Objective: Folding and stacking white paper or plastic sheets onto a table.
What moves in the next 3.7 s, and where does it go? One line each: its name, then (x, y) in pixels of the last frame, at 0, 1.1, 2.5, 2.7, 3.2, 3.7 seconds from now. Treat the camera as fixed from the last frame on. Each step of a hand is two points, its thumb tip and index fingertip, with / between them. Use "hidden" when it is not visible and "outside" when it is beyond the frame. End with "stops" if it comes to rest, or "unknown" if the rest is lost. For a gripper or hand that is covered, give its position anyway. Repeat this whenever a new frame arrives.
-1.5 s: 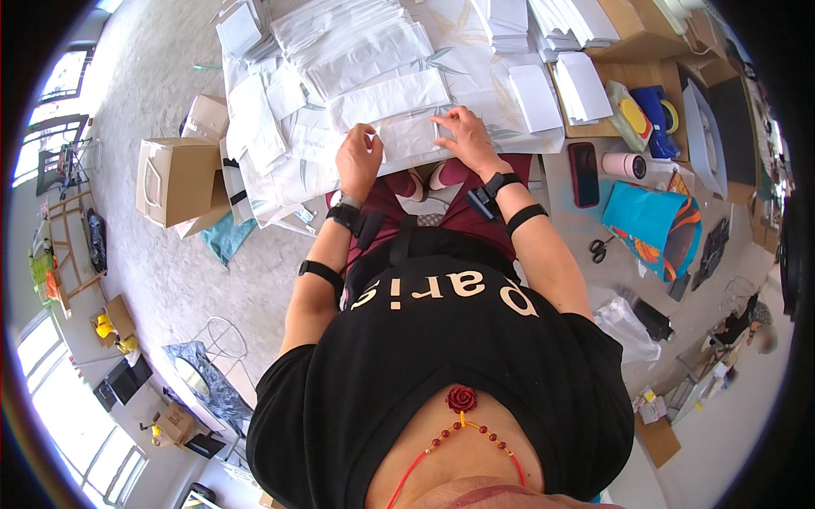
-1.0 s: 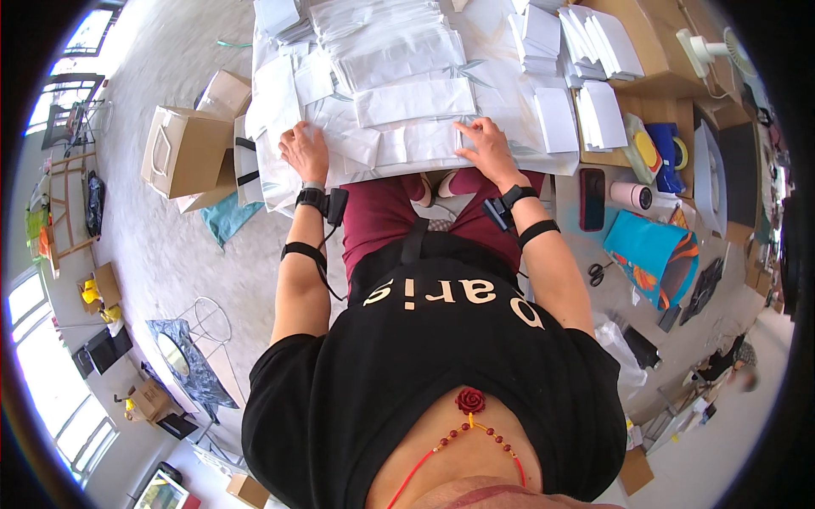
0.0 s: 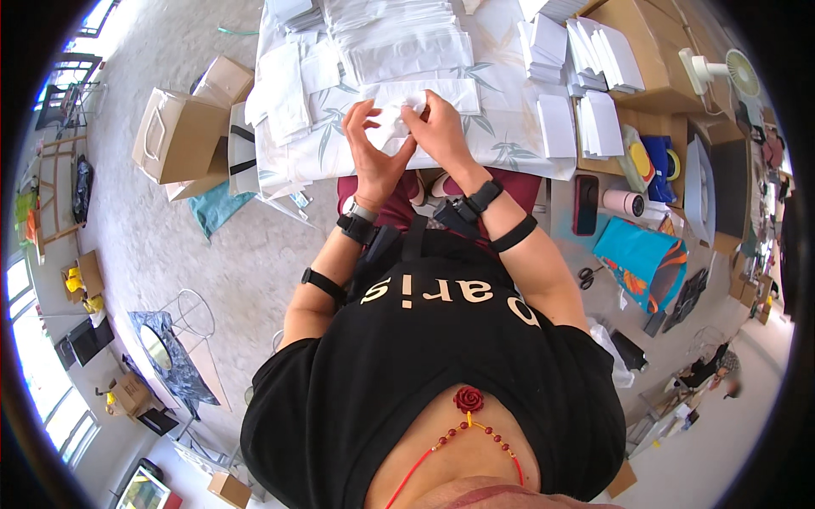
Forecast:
white sheet strip: (395, 123) (447, 135) (448, 136) (465, 133) (465, 133) (439, 131)
left hand: (412, 133)/(371, 101) (389, 155)/(387, 143) unknown
right hand: (399, 110)/(409, 106) (502, 132)/(504, 126) (510, 136)/(519, 123) (499, 132)/(510, 116) (420, 142)/(420, 132) (413, 152)/(410, 131)

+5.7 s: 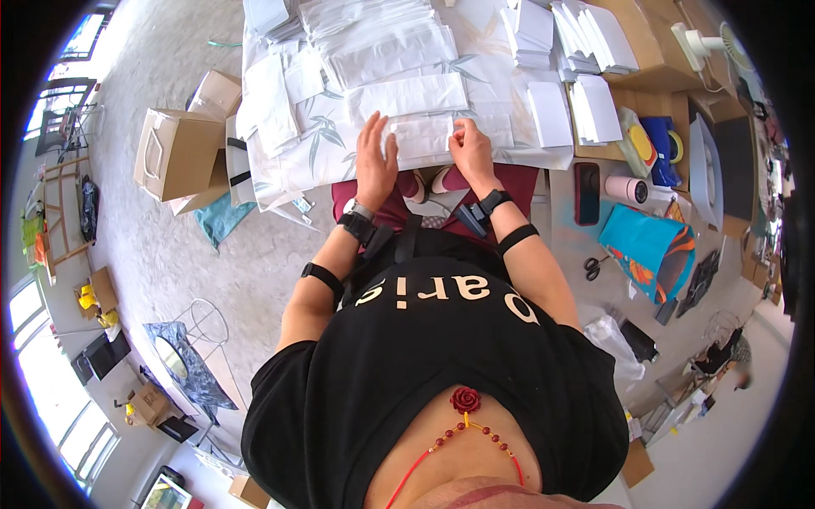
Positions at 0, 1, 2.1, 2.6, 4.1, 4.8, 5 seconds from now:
white sheet strip: (436, 134) (481, 129) stops
white sheet strip: (406, 97) (406, 97) (405, 96) (426, 93) (404, 127) (401, 135) (398, 137)
left hand: (393, 139)/(385, 118) (425, 121)/(426, 110) (442, 97)/(436, 95) (391, 74)/(394, 71) (394, 145)/(393, 139) (391, 143)/(390, 139) (382, 143)/(383, 141)
right hand: (450, 136)/(456, 123) (439, 144)/(439, 136) (436, 143)/(436, 136) (435, 142)/(436, 136) (403, 142)/(406, 134) (408, 144)/(411, 138) (413, 141)/(417, 138)

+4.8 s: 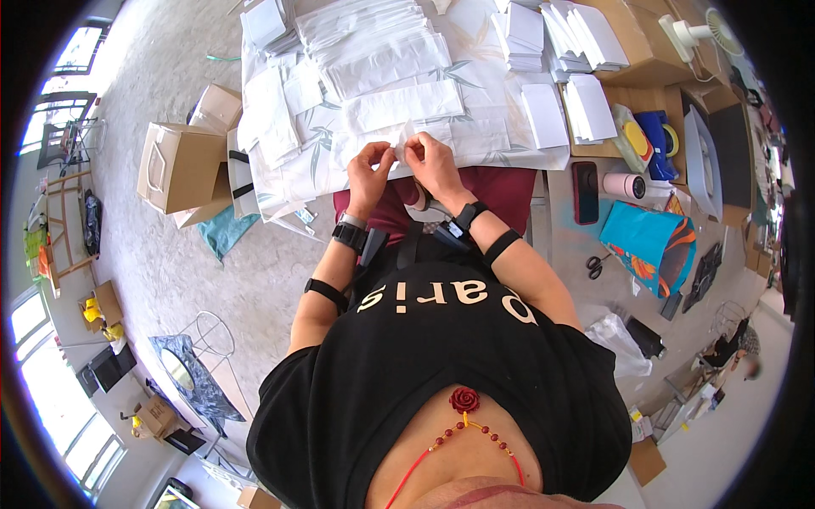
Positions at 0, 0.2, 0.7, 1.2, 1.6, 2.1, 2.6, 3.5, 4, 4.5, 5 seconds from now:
white sheet strip: (466, 135) (466, 135) (466, 135) (466, 135) (466, 135) (466, 135) (466, 135) (465, 131) (441, 133) (417, 145) (420, 143)
white sheet strip: (399, 143) (396, 144) (379, 150) (379, 151) (378, 151) (372, 153) (361, 152) stops
left hand: (389, 152)/(389, 148) (381, 152)/(381, 149) (319, 160)/(320, 159) (313, 172)/(316, 171) (314, 176)/(317, 179) (301, 179)/(303, 179) (355, 159)/(349, 144) (447, 153)/(444, 126) (440, 143)/(431, 123) (402, 141)/(402, 147) (398, 141)/(394, 148)
right hand: (406, 151)/(409, 145) (411, 149)/(415, 145) (432, 151)/(435, 148) (443, 148)/(449, 142) (447, 144)/(454, 136) (447, 146)/(456, 135) (498, 136)/(509, 126) (495, 131)/(501, 125) (448, 132)/(453, 125) (424, 152)/(433, 136) (451, 138)/(451, 128)

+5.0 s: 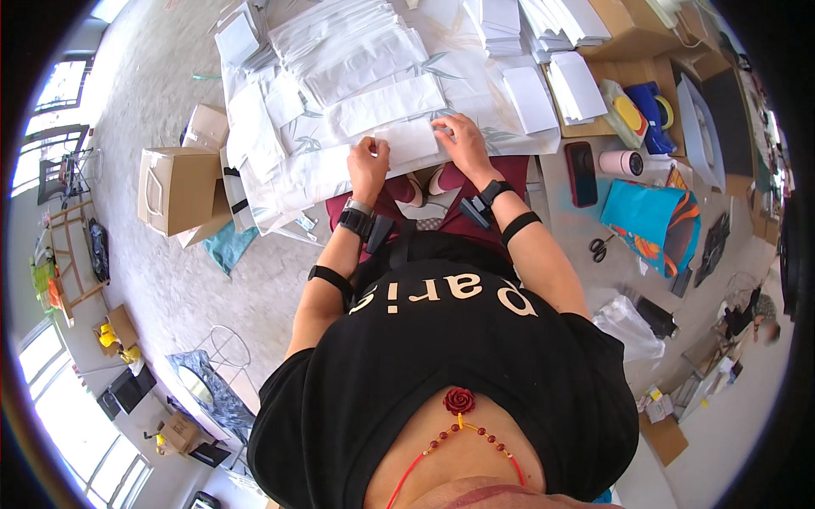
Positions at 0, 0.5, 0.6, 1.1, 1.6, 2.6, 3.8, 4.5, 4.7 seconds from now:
white sheet strip: (334, 164) (334, 164) (334, 164) (334, 164) (342, 163) (347, 140) (412, 138) stops
left hand: (384, 141)/(381, 148) (384, 141)/(381, 149) (385, 141)/(382, 151) (368, 156)/(362, 162) (293, 180)/(280, 188) (362, 170)/(318, 151) (363, 172)/(362, 157) stops
right hand: (437, 133)/(436, 123) (431, 134)/(429, 123) (432, 135)/(429, 124) (434, 147)/(425, 125) (436, 146)/(426, 123) (394, 108)/(397, 104) (483, 119)/(486, 119) (490, 127)/(497, 114) (439, 135)/(435, 121)

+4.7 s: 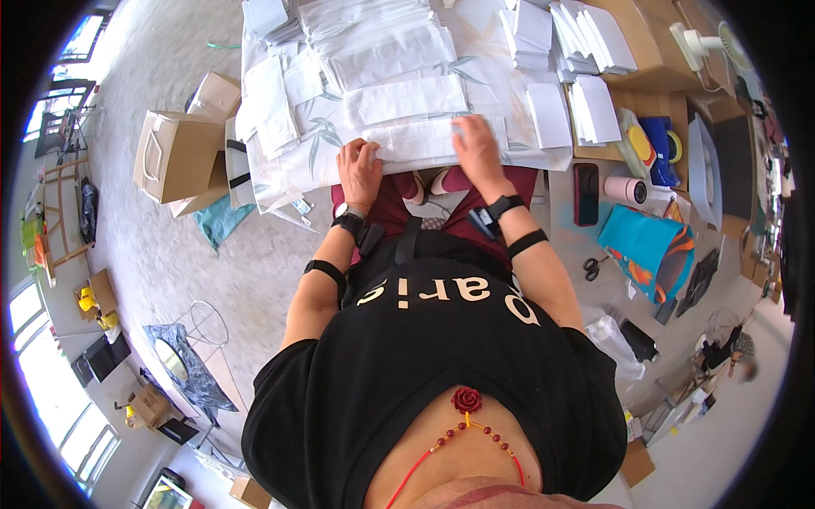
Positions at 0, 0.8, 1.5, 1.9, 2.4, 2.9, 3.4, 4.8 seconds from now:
white sheet strip: (430, 137) (418, 138) (426, 136) (436, 136) (433, 136) (478, 128) stops
left hand: (375, 161)/(377, 146) (368, 147)/(366, 144) (394, 143)/(388, 143) (421, 142)/(406, 131) (371, 136)/(367, 126) (413, 168)/(403, 130) (415, 175)/(407, 133) (439, 96)/(434, 96)
right hand: (457, 136)/(456, 122) (399, 156)/(394, 133) (406, 155)/(402, 125) (442, 135)/(452, 119) (444, 135)/(449, 118) (444, 135)/(450, 118) (451, 136)/(454, 119) unknown

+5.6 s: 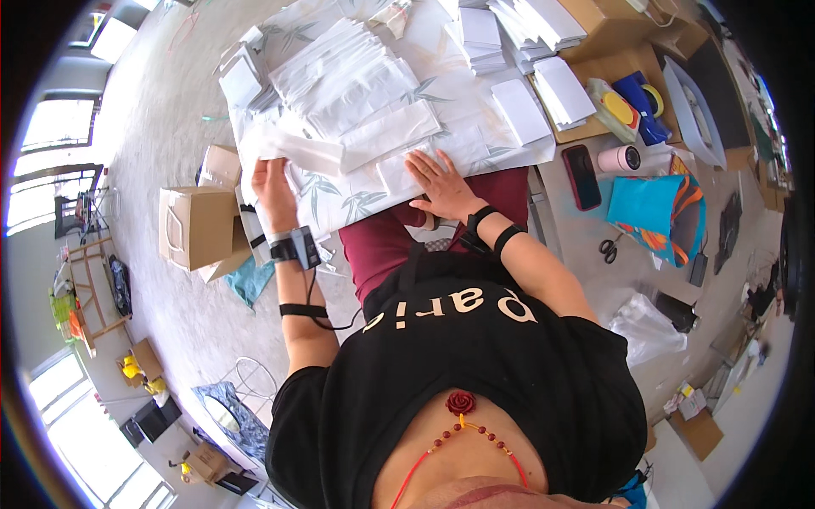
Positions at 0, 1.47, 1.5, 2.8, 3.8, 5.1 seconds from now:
white sheet strip: (303, 150) (394, 158) (394, 158) (393, 168) (366, 184) (370, 181)
left hand: (274, 154)/(275, 144) (396, 169)/(392, 166) (395, 169)/(391, 166) (367, 165)/(367, 166) (345, 205)/(310, 205) (348, 204)/(318, 193)
right hand: (412, 204)/(408, 162) (406, 172)/(411, 167) (407, 172)/(412, 167) (412, 168)/(419, 163) (433, 166)/(438, 152) (437, 165)/(442, 152)

